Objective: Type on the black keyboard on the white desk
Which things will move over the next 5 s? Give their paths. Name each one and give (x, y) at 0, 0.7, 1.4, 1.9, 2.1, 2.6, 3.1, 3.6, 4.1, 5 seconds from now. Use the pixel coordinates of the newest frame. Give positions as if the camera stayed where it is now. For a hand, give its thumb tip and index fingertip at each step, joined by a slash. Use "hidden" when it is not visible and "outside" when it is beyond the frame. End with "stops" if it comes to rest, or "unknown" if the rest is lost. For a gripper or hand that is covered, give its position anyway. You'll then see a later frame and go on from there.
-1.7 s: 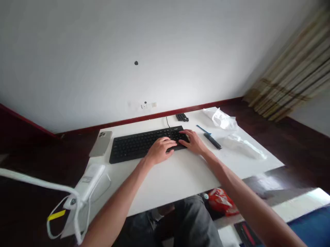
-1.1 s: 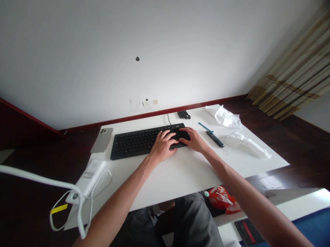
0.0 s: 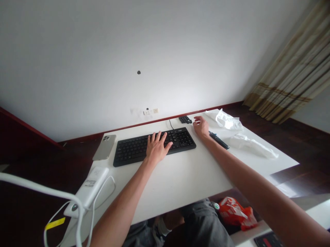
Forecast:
small black keycap: (189, 122) (189, 123) (188, 125) (188, 124) (187, 125) (187, 123) (187, 125) (188, 141) stops
right hand: (196, 122)/(194, 119) (190, 126)/(187, 124) (188, 126)/(186, 125) (188, 126)/(187, 125) (187, 127)/(186, 125) (187, 125)/(187, 125) (188, 127)/(186, 127) (190, 143)/(188, 142) stops

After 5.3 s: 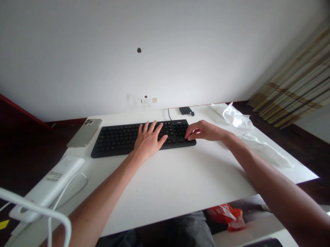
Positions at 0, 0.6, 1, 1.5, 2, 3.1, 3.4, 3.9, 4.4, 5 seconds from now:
small black keycap: (187, 139) (187, 138) (187, 139) (187, 138) (187, 139) (187, 138) (186, 139) (185, 138) (179, 140) hidden
right hand: (189, 139)/(186, 139) (190, 139)/(185, 138) (190, 140)/(186, 138) (190, 139)/(185, 138) (189, 139)/(187, 139) (187, 141)/(189, 135) (187, 140)/(187, 134) (188, 135)/(189, 137) (185, 143)/(178, 141) (184, 143)/(179, 142)

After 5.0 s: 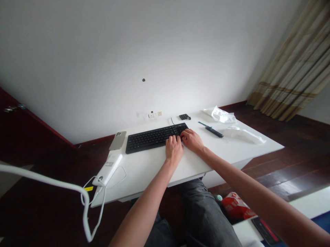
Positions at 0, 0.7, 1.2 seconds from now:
left hand: (180, 144)/(179, 140) (182, 177)/(182, 162) (133, 228)/(132, 213)
right hand: (185, 137)/(181, 137) (186, 136)/(182, 137) (193, 196)/(191, 202)

